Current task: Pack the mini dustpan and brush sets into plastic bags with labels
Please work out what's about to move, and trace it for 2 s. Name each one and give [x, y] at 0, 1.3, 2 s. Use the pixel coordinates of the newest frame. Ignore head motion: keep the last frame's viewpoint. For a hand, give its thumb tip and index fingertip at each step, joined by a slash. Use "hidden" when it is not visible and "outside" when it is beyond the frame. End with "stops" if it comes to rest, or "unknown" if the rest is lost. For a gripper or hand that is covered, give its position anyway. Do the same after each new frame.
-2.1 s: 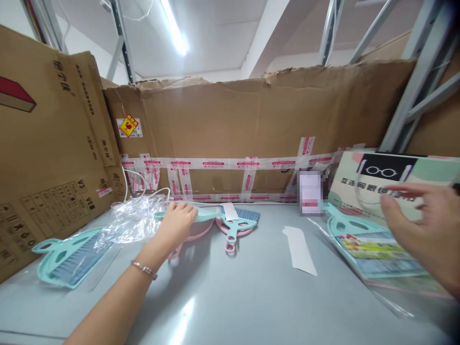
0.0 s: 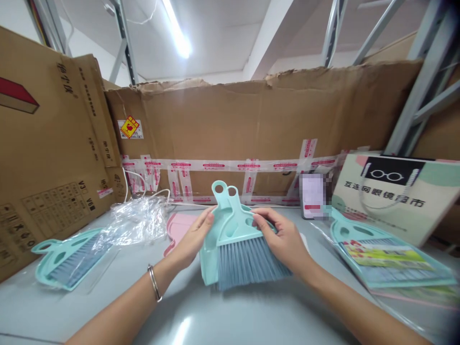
teal mini dustpan: [214, 244] [250, 275] [239, 296]
teal mini brush with blue bristles: [246, 244] [247, 257] [234, 277]
left hand: [213, 213]/[220, 208] [235, 238]/[233, 224] [231, 229]/[233, 233]
right hand: [256, 215]/[251, 216] [237, 224]/[235, 225] [228, 236]/[223, 236]

